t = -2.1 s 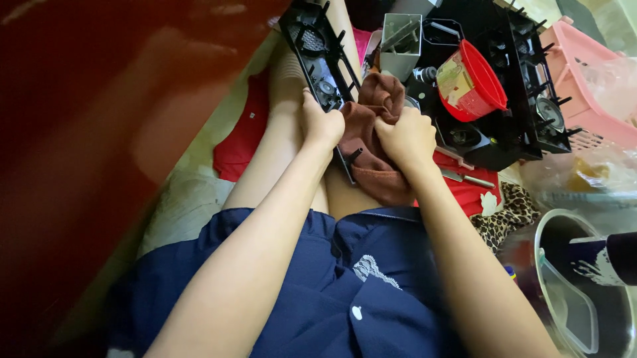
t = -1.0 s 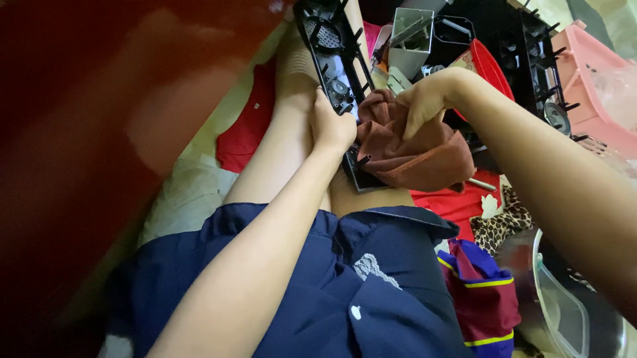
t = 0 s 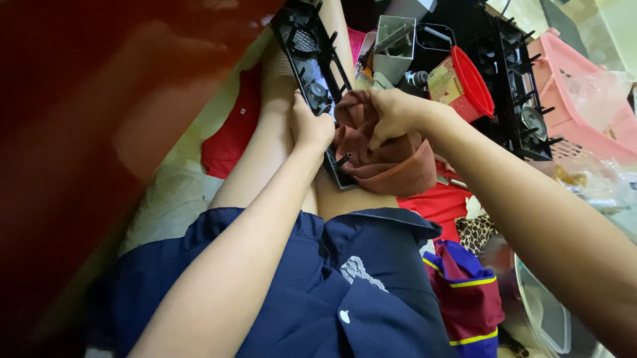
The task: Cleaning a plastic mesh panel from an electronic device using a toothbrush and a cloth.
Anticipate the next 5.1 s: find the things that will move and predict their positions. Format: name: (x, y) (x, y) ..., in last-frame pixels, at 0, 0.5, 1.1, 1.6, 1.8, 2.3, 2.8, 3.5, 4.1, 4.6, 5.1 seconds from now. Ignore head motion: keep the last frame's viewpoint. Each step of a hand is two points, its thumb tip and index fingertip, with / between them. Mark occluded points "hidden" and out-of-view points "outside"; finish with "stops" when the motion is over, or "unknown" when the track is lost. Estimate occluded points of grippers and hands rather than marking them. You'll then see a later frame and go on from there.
black plastic mesh panel: (317, 92) (313, 91) (317, 85) (322, 99) (318, 97) (316, 99) (320, 101) (321, 102) (322, 102) (321, 99) (319, 106)
brown cloth: (383, 149) (372, 147) (382, 103) (342, 112) (343, 103) (340, 111) (345, 108) (345, 110) (345, 110) (345, 109) (344, 118)
left hand: (315, 116)/(310, 93) (315, 115)/(296, 89) (313, 111)/(312, 95) (318, 111)/(319, 93) (314, 111)/(318, 96) (320, 111)/(320, 95) (315, 113)/(322, 93) (318, 113)/(320, 92) (318, 116)/(321, 95) (317, 114)/(321, 99) (310, 113)/(313, 104)
right hand: (365, 156)/(362, 112) (362, 142)/(374, 120) (401, 83)/(421, 59) (344, 102)/(365, 81) (352, 89)/(356, 83) (329, 106)/(359, 73) (346, 88)/(362, 84) (333, 110)/(367, 86) (340, 108)/(367, 86) (334, 113)/(365, 84) (311, 94)/(319, 71)

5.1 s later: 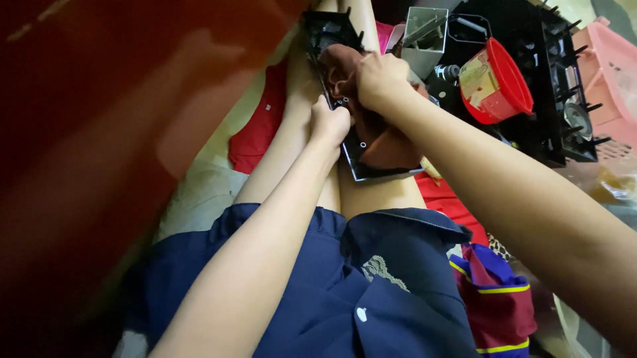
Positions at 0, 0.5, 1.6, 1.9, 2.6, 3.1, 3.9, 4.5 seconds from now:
black plastic mesh panel: (350, 105) (372, 107) (449, 149) (444, 140) (395, 78) (421, 87) (422, 77) (612, 69)
brown cloth: (376, 117) (388, 132) (422, 85) (415, 95) (490, 99) (555, 200) (497, 172) (495, 155)
left hand: (341, 113)/(344, 103) (357, 122)/(362, 97) (399, 157)/(397, 118) (387, 143)/(401, 122) (363, 93)/(372, 81) (391, 94)/(389, 91) (415, 94)/(382, 66) (499, 110)/(501, 111)
right hand: (342, 93)/(351, 70) (380, 98)/(378, 55) (431, 43)/(446, 23) (417, 82)/(399, 72) (517, 120)/(509, 87) (508, 162)/(561, 155) (541, 188)/(525, 168) (562, 173)/(562, 161)

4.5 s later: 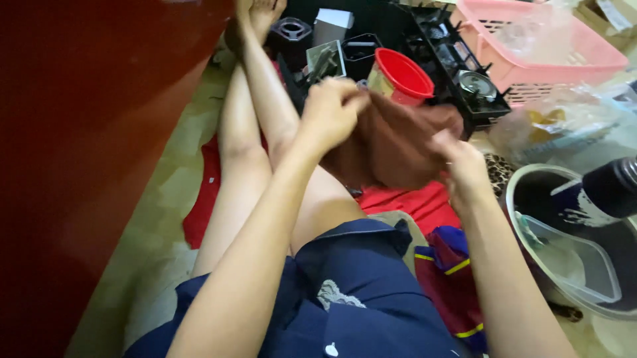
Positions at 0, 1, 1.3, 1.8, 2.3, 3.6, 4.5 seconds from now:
brown cloth: (390, 141) (383, 140) (399, 145) (375, 101) (371, 116) (392, 73) (307, 238)
left hand: (366, 107)/(371, 106) (397, 95)/(390, 94) (401, 146)/(418, 82) (381, 51)/(396, 43) (389, 47)/(394, 49) (282, 9)/outside (202, 214)/(190, 216)
right hand: (452, 133)/(452, 122) (418, 150)/(422, 134) (418, 126)/(417, 98) (385, 160)/(386, 134) (449, 120)/(452, 109) (500, 61)/(492, 46) (370, 181)/(369, 183)

